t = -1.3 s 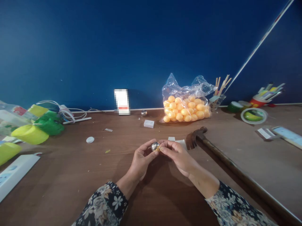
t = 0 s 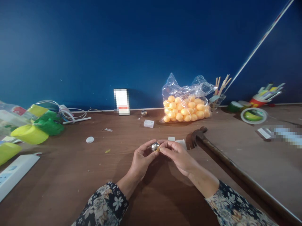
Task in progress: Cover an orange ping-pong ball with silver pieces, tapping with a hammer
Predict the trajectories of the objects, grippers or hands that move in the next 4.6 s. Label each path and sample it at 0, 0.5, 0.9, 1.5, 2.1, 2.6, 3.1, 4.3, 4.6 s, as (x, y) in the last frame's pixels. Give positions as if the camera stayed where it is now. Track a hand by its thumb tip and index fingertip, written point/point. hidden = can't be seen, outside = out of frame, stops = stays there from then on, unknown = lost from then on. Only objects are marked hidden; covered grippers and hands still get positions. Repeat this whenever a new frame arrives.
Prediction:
left hand: (159, 153)/(155, 142) (159, 153)/(156, 142) (159, 152)/(156, 142) (161, 154)/(158, 143) (156, 150)/(155, 142) (154, 146)/(154, 141) (156, 147)/(155, 141) (152, 147)/(152, 139) (153, 147)/(151, 140)
right hand: (159, 148)/(161, 152) (161, 149)/(162, 152) (160, 149)/(161, 153) (161, 148)/(166, 148) (159, 148)/(162, 146) (176, 139)/(174, 141) (175, 144)/(172, 146) (162, 146)/(163, 146) (160, 148)/(162, 149)

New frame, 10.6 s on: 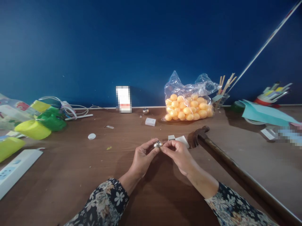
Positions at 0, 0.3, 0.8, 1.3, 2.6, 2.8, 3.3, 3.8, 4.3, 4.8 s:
orange ping-pong ball partly covered with silver tacks: (158, 145) (158, 144) (155, 144) (155, 145) (155, 146) (156, 148) (156, 150) (158, 153) (157, 146) (158, 145)
left hand: (160, 149)/(158, 140) (158, 147)/(156, 139) (155, 145)/(154, 138) (153, 143)/(156, 138) (154, 144)/(155, 139) (154, 145)/(155, 141) (155, 148)/(155, 143) (155, 149)/(157, 142) (155, 146)/(155, 139) (157, 147)/(157, 139)
right hand: (160, 147)/(165, 148) (160, 145)/(165, 147) (161, 144)/(163, 145) (177, 140)/(175, 141) (174, 139)/(172, 142) (176, 139)/(174, 140) (172, 142)/(172, 141) (168, 146)/(168, 144) (165, 143)/(165, 142) (163, 145)/(164, 147)

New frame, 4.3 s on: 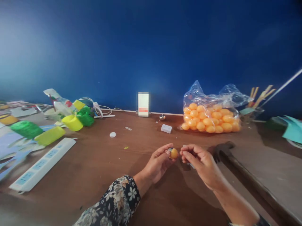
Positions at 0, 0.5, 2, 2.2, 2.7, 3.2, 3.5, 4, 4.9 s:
left hand: (171, 152)/(172, 145) (174, 154)/(173, 146) (176, 156)/(175, 146) stops
right hand: (183, 152)/(182, 151) (180, 152)/(180, 155) (181, 153)/(181, 157) stops

